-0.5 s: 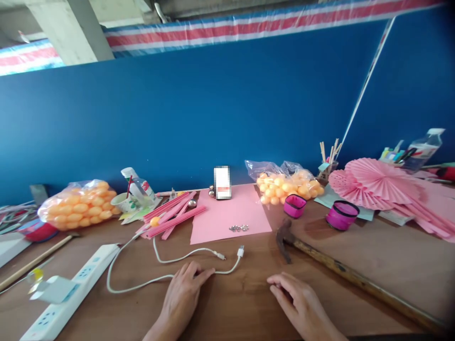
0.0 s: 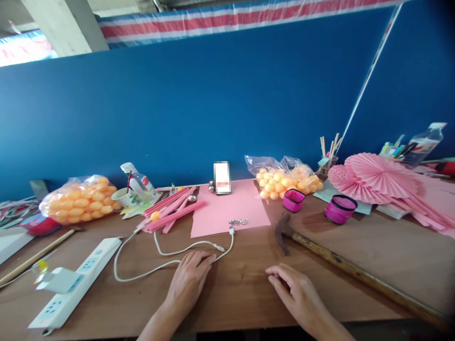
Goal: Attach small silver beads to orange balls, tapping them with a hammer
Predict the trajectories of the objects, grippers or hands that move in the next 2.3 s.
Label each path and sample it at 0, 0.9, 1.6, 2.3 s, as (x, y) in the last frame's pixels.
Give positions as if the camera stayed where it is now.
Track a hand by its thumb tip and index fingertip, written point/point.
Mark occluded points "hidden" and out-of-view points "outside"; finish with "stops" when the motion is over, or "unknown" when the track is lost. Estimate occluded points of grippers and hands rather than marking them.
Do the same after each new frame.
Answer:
white charging cable: (151, 271) (150, 272) (149, 274) (122, 280)
left hand: (206, 266)/(216, 257) (210, 246)/(211, 248) (205, 247)/(209, 249) (170, 232)/(175, 228)

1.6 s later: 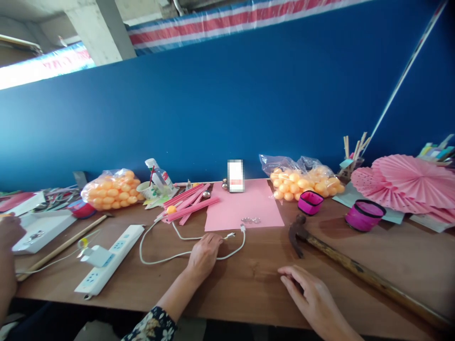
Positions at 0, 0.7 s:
white charging cable: (167, 260) (146, 262)
left hand: (219, 241)/(222, 242) (188, 223)/(193, 220)

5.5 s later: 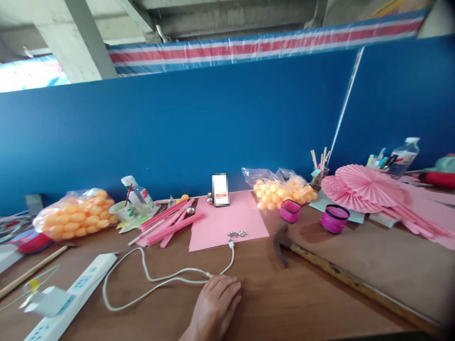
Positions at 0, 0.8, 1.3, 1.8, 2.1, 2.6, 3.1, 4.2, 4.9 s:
white charging cable: (153, 289) (147, 293) (147, 294) (144, 294) (142, 290) (143, 287) (145, 266) (160, 286) (157, 289)
left hand: (234, 295)/(242, 287) (237, 296)/(240, 289) (211, 281)/(215, 268) (199, 281)/(202, 265) (192, 270)/(195, 257) (195, 269)/(200, 257) (197, 254)/(201, 259) (224, 260)/(226, 265) (225, 264)/(220, 271)

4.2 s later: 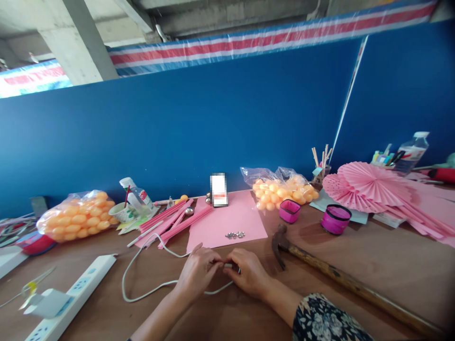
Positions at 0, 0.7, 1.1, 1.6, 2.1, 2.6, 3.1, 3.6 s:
white charging cable: (154, 289) (151, 292) (156, 286) (155, 288) (147, 281) (148, 293) (161, 286) (135, 290)
left hand: (220, 262)/(222, 268) (221, 267)/(216, 273) (214, 252)/(218, 252) (219, 263)/(223, 267) (213, 275)/(216, 282) (220, 270)/(218, 257) (197, 329)/(202, 302) outside/(174, 320)
right hand: (226, 271)/(227, 266) (227, 273)/(228, 270) (229, 266)/(230, 265) (229, 265)/(231, 266) (224, 270)/(227, 277) (226, 269)/(222, 269) (220, 268)/(219, 267) (161, 272)/(166, 265)

